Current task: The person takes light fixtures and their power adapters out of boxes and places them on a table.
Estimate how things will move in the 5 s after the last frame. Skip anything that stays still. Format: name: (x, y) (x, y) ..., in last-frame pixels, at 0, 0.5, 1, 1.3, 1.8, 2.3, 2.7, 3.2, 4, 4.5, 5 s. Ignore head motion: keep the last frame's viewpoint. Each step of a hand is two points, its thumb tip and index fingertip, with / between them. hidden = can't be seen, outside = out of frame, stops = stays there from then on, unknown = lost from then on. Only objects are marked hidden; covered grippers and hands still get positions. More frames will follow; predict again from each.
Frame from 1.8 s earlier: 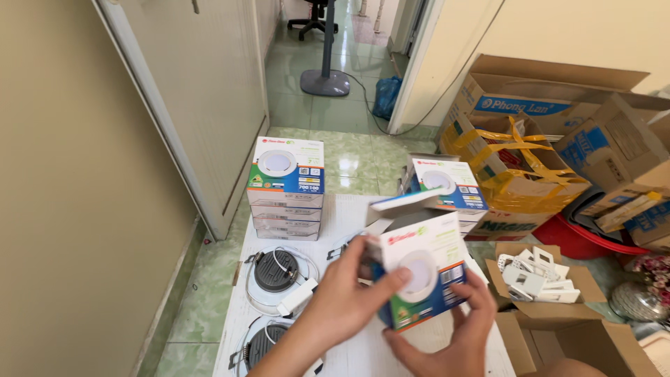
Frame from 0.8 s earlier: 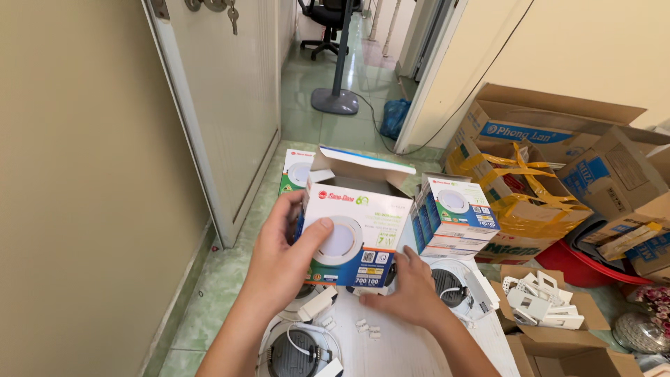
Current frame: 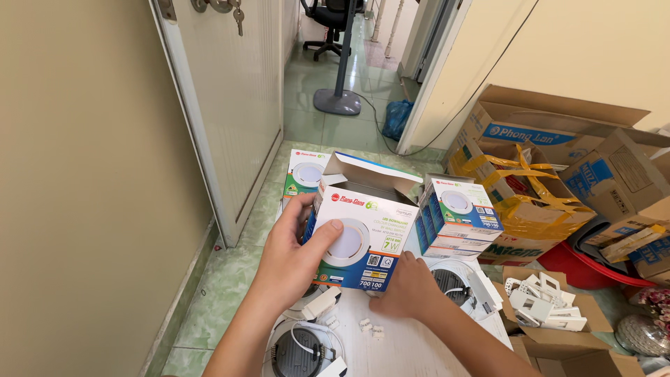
printed LED downlight box: (362, 232) (360, 237) (368, 236) (365, 234) (456, 278) (481, 306) stops
round downlight with white adapter: hidden hidden hidden (407, 276) (586, 331) outside (591, 361) (510, 331) (552, 339) (547, 350) (576, 349)
left hand: (336, 222)/(331, 202) (333, 223)/(331, 207) (334, 224)/(332, 206) (332, 230)/(329, 216) (409, 290)/(407, 262) (403, 310)/(408, 266) (513, 359)/(513, 322) (445, 296)/(437, 287) (454, 296)/(453, 275) (469, 317)/(471, 301) (470, 323)/(461, 291)
right hand: (372, 296)/(379, 261) (379, 300)/(379, 253) (378, 295)/(376, 258) (393, 294)/(394, 245) (540, 368)/(589, 302) outside/(566, 351) outside/(486, 350) (546, 331)/(598, 339) (544, 364)/(524, 318) (522, 347)/(499, 313) outside/(528, 341)

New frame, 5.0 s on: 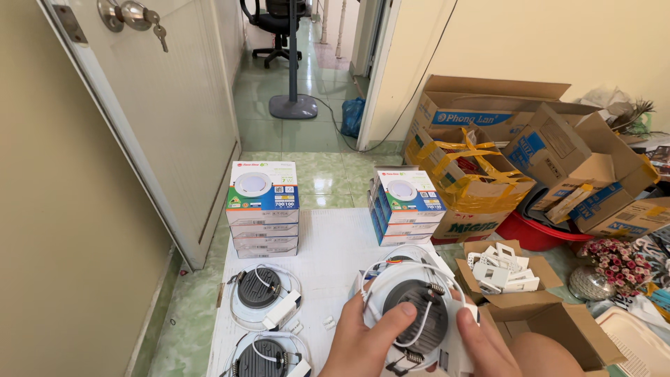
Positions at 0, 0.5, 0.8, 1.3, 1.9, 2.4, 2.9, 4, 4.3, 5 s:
printed LED downlight box: (368, 283) (368, 283) (403, 291) (347, 286) (349, 295) (351, 290) (351, 289) (354, 291) (357, 288) (355, 286)
round downlight with white adapter: (416, 314) (491, 295) (475, 318) (381, 278) (348, 239) (346, 237) (361, 230) (364, 252) (365, 251) (360, 261)
left hand: (407, 304)/(402, 275) (362, 272)/(343, 282) (394, 300)/(377, 255) (348, 279)/(337, 265) (317, 266)/(329, 236) (317, 257)/(326, 258) (316, 260)/(333, 248) (328, 269)/(320, 255) (321, 266)/(331, 263) (333, 269)/(329, 233)
right hand: (448, 352)/(455, 311) (518, 313)/(507, 292) (513, 322)/(465, 293) (426, 281)/(409, 252) (388, 236)/(376, 221) (379, 252)/(370, 227) (391, 243)/(385, 222) (386, 270)/(390, 247) (384, 269)/(390, 250) (387, 269)/(381, 237)

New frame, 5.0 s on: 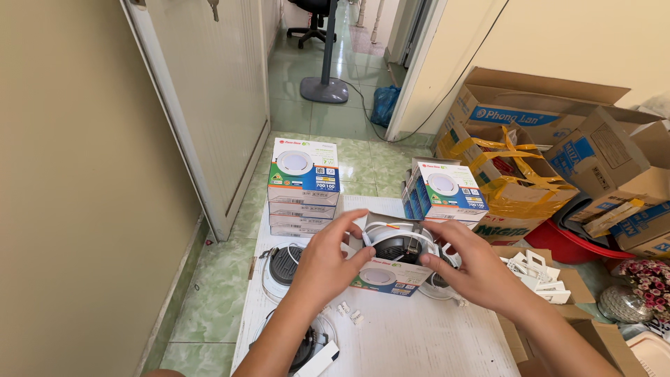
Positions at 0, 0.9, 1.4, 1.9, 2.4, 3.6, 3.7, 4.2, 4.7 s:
printed LED downlight box: (389, 270) (392, 266) (395, 267) (401, 248) stops
small white wire connector: (357, 317) (357, 317) (359, 316) (406, 256) (410, 238) (437, 248) (438, 249) stops
left hand: (370, 251)/(368, 215) (369, 264)/(368, 221) (363, 256)/(357, 227) (393, 252)/(392, 259) (403, 244)/(404, 231) (431, 260)/(432, 245) (433, 260)/(432, 244) (437, 267)/(440, 248) (437, 264)/(436, 244)
right hand: (425, 258)/(420, 224) (428, 260)/(428, 238) (353, 320)/(361, 313) (399, 274)/(410, 253) (411, 260)/(416, 220) (437, 271)/(438, 252) (445, 269)/(443, 251) (442, 276)/(434, 263) (443, 278)/(438, 262)

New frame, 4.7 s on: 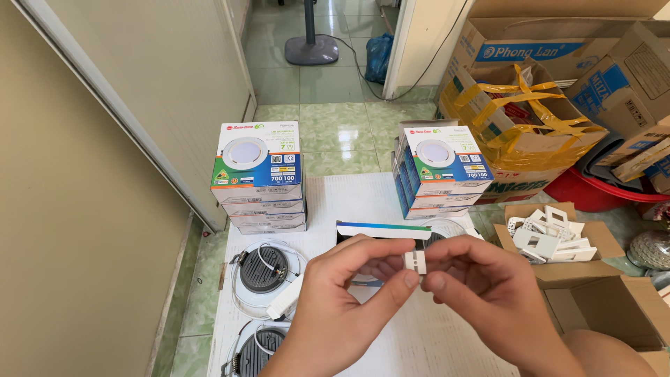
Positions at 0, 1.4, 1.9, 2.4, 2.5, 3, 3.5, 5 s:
left hand: (414, 275)/(413, 247) (421, 277)/(421, 248) (414, 278)/(418, 254) (421, 283)/(420, 248) (418, 280)/(416, 249) (416, 281)/(409, 257) (419, 289)/(413, 258) (415, 278)/(406, 265)
right hand: (431, 280)/(426, 259) (431, 282)/(424, 265) (423, 287)/(425, 246) (418, 283)/(423, 256) (415, 283)/(420, 254) (417, 284)/(423, 254) (418, 286)/(424, 261) (413, 288)/(419, 264)

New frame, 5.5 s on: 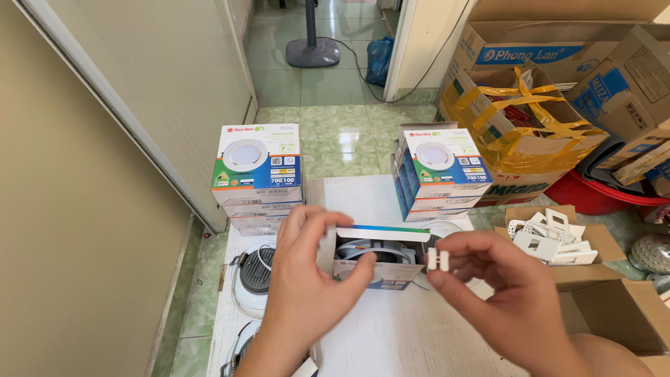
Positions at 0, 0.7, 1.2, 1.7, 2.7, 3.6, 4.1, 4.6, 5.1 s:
printed LED downlight box: (380, 260) (382, 270) (382, 262) (378, 264) (376, 262) (348, 212) (329, 205) (332, 196) (332, 196)
round downlight with white adapter: (377, 251) (375, 278) (364, 273) (380, 258) hidden hidden hidden hidden hidden
small white wire connector: (438, 260) (423, 277) hidden hidden hidden hidden hidden hidden hidden
left hand: (367, 256)/(352, 229) (352, 253)/(358, 254) (349, 243)/(353, 244) (348, 259)/(357, 233) (357, 274)/(363, 252) (238, 220)/(242, 209) (221, 222)/(231, 213) (230, 216)/(237, 213) (282, 229)/(283, 240)
right hand: (434, 277)/(441, 248) (437, 292)/(416, 274) (374, 282)/(368, 254) (420, 260)/(412, 214) (412, 272)/(401, 230) (369, 200)/(385, 188) (341, 228)/(341, 195) (350, 243)/(348, 221) (505, 246)/(493, 237)

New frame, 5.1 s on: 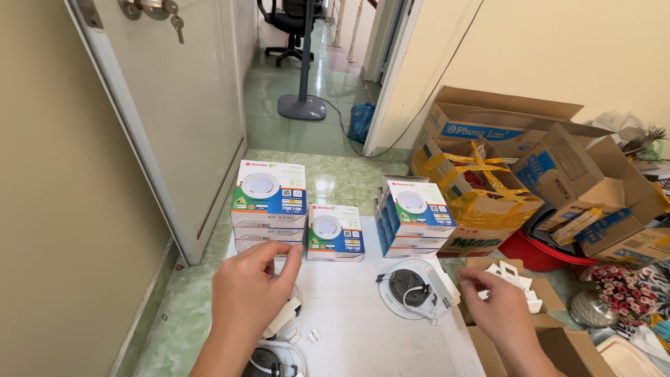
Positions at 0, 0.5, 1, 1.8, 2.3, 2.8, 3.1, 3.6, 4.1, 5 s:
round downlight with white adapter: (410, 288) (410, 288) (410, 288) (404, 285) (399, 281) (371, 249) (373, 244) (386, 247) (394, 241) (401, 249)
small white wire connector: (434, 320) (438, 320) (416, 332) (378, 352) stops
left hand: (293, 250)/(292, 260) (320, 268)/(312, 277) (319, 269)/(309, 282) (314, 266)/(305, 280) (359, 287)/(353, 274) (348, 253)/(349, 248) (355, 260)/(349, 260) (355, 253)/(347, 228) (354, 254)/(357, 232) (360, 263)/(352, 233)
right hand: (467, 282)/(458, 274) (437, 327)/(444, 315) (390, 358)/(390, 335) (393, 299)/(402, 268) (419, 277)/(393, 248) (412, 223)/(388, 230) (405, 269)/(400, 250) (418, 261)/(414, 241) (423, 262)/(427, 249) (447, 269)/(441, 242)

